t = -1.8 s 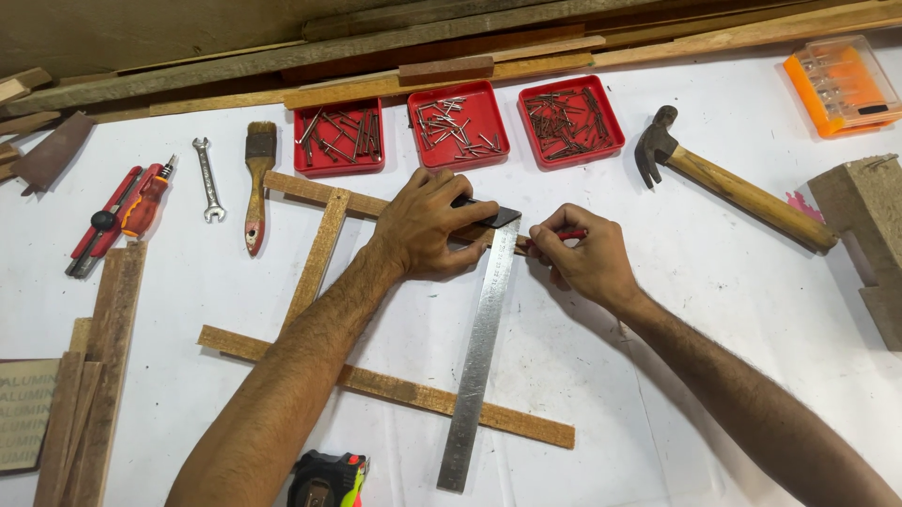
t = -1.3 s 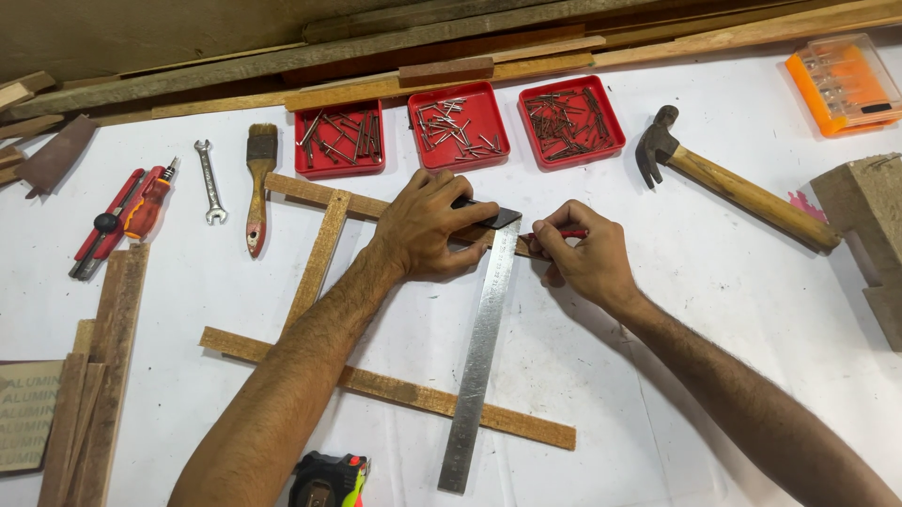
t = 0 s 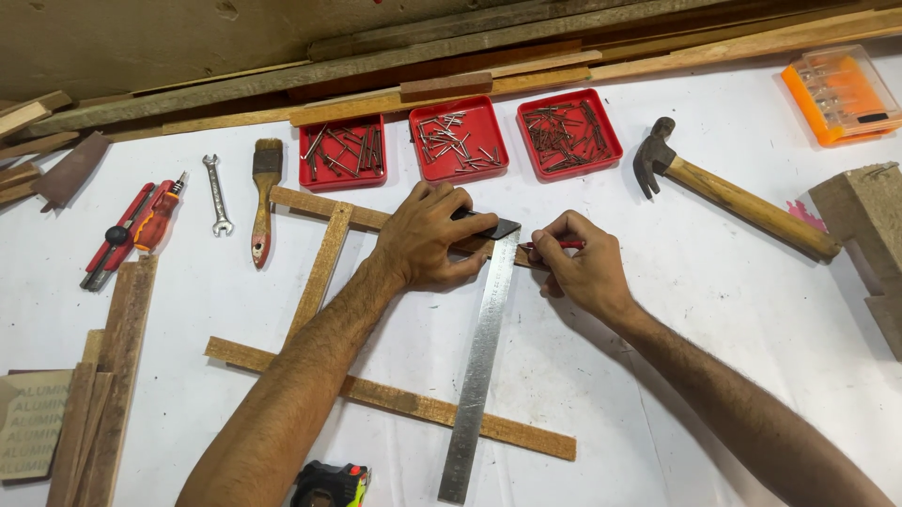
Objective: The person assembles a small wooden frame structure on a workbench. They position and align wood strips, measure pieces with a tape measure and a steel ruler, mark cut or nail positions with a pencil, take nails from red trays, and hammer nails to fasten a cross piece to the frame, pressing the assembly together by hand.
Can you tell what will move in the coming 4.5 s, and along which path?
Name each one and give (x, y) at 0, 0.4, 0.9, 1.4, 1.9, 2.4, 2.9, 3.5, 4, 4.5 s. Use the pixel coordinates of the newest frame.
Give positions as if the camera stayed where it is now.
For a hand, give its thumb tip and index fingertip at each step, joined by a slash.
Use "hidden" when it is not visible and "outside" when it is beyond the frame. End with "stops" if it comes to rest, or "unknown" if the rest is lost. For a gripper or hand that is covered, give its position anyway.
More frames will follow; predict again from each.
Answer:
steel try square with black handle: (482, 349) (481, 349) (480, 349) (477, 351) (545, 359) (793, 427) (777, 380) (763, 373) (792, 428) (800, 419)
red pencil: (558, 244) (559, 244) (559, 242) (561, 246) (591, 284) (799, 374) (823, 384) (804, 346) outside outside
thick wooden block: (872, 252) (872, 252) (872, 252) (872, 252) (872, 252) (872, 252) (872, 252) (872, 252) (847, 281) (846, 283)
left hand: (488, 253)/(492, 224) (485, 256)/(490, 222) (483, 254)/(490, 222) (489, 255)/(484, 216) (529, 241)/(496, 207) (688, 293)/(659, 258) (665, 331)/(671, 293) (671, 328)/(674, 295) (721, 306)/(717, 286) (813, 323)/(814, 296)
right hand: (536, 236)/(542, 245) (537, 234)/(542, 245) (533, 239)/(539, 249) (543, 232)/(542, 244) (602, 268)/(563, 277) (768, 363)/(742, 363) (793, 383)/(786, 368) (769, 356)/(777, 344) (863, 300)/outside (848, 296)/(877, 271)

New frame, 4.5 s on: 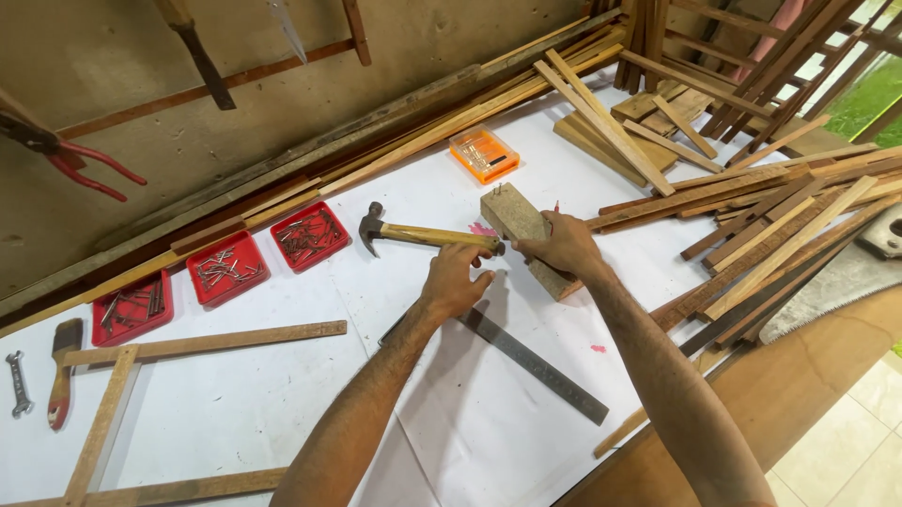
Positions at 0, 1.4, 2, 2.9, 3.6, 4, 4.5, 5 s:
red pencil: (555, 210) hidden hidden hidden (341, 306) (328, 294) (317, 279) (314, 279)
wooden frame with cross piece: (101, 425) (141, 411) (154, 406) (175, 416) (201, 414) (191, 414) (196, 407) (193, 401)
thick wooden block: (531, 239) (386, 281) (368, 289) (318, 350) (313, 364) stops
left hand: (493, 275)/(489, 258) (279, 358)/(267, 336) (261, 339)/(264, 323) (246, 331)/(246, 315) (269, 331)/(272, 315) (268, 327)/(275, 312) (266, 328)/(272, 312) (262, 332)/(263, 311)
right hand: (516, 248)/(540, 224) (379, 263)/(382, 268) (359, 273)/(365, 277) (305, 334)/(317, 328) (344, 316)/(345, 307) (336, 309)/(336, 299) (329, 304)/(331, 292) (329, 311)/(323, 290)

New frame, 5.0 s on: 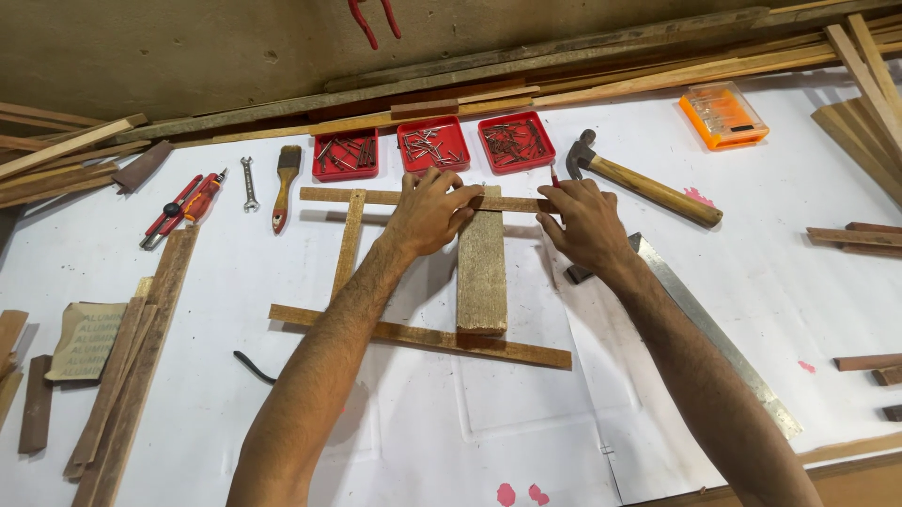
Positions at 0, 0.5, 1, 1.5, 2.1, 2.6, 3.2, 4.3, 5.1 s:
red pencil: (555, 180) (499, 218) (317, 319) (204, 380) (199, 383) (205, 384) (213, 385) stops
red tray of rusty nails: (516, 142) (516, 142) (516, 142) (516, 142) (516, 142) (516, 142) (516, 142) (527, 157) (524, 151)
left hand: (471, 212)/(478, 192) (416, 250)/(417, 237) (284, 347)/(285, 334) (192, 399)/(187, 404) (180, 410)/(163, 411) (298, 310)/(282, 308) (497, 174)/(484, 170) (506, 154)/(504, 147) (508, 153)/(507, 144)
right hand: (540, 219)/(542, 196) (482, 251)/(479, 211) (313, 345)/(301, 336) (191, 393)/(178, 396) (187, 392)/(178, 388) (321, 297)/(313, 292) (525, 162)/(518, 154) (521, 153)/(520, 143) (526, 149)/(525, 144)

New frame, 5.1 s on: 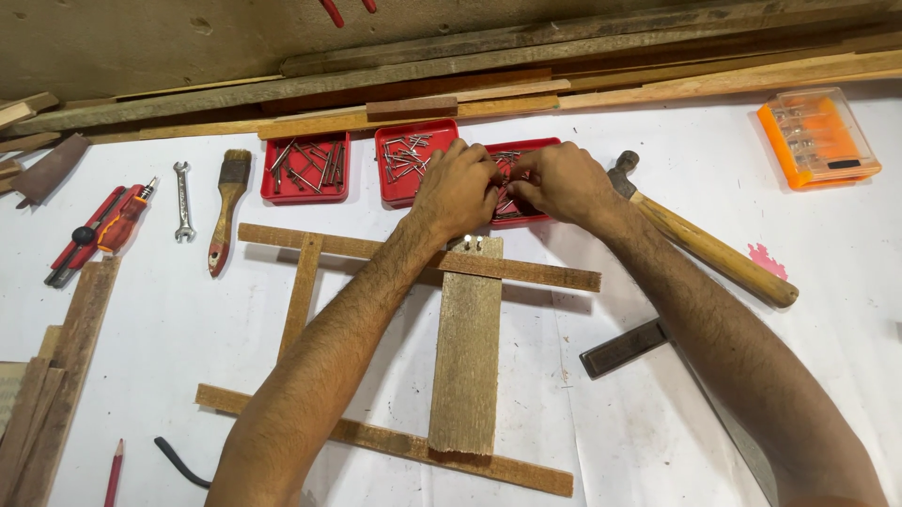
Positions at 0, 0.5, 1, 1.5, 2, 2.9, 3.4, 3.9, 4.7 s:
small nail: hidden hidden hidden hidden hidden (503, 187) (474, 266) outside outside
left hand: (490, 192)/(491, 178) (489, 193)/(493, 181) (492, 192)/(493, 178) (494, 207)/(494, 203) (499, 187)/(492, 182) (497, 186)/(490, 180) (475, 274)/(459, 260) outside outside
right hand: (514, 186)/(514, 178) (522, 193)/(526, 188) (524, 190)/(533, 191) (529, 189)/(514, 181) (526, 198)/(517, 182) (513, 208)/(505, 193) (481, 281)/(476, 267) outside/(396, 499) outside

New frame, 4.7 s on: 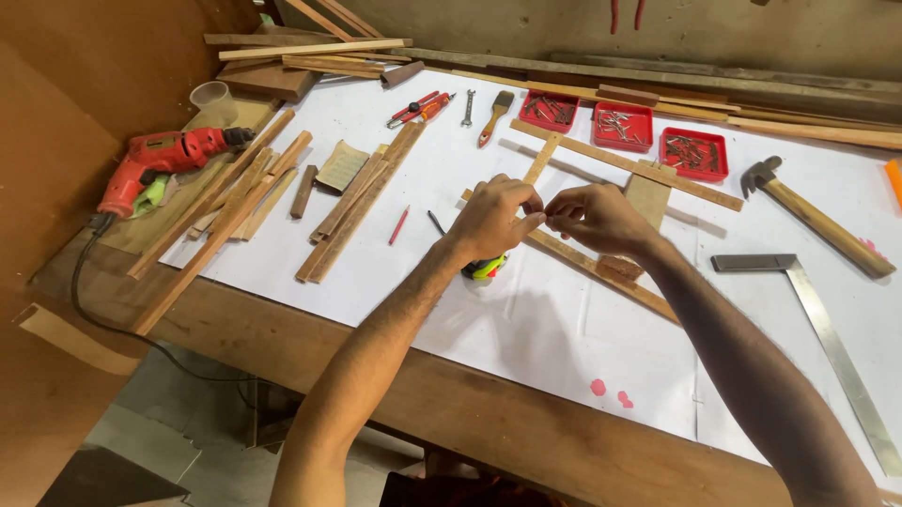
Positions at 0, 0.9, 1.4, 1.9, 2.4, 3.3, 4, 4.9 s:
wooden frame with cross piece: (533, 172) (533, 172) (533, 172) (533, 172) (533, 172) (518, 184) stops
short brown wood strip: (348, 196) (351, 180) (385, 159) (514, 200) (623, 222) (627, 233) (640, 233) (641, 233)
small nail: (545, 215) (380, 182) hidden hidden hidden hidden hidden hidden
left hand: (542, 219)/(535, 212) (339, 206)/(332, 189) (369, 184)/(355, 162) (509, 214)/(505, 199) (639, 215)/(631, 205) (670, 191)/(658, 174) (687, 183)/(679, 161) (691, 180)/(688, 164)
right hand: (547, 221)/(546, 218) (382, 191)/(377, 175) (407, 177)/(407, 174) (526, 176)/(522, 174) (651, 199)/(645, 196) (704, 196)/(709, 181) stops

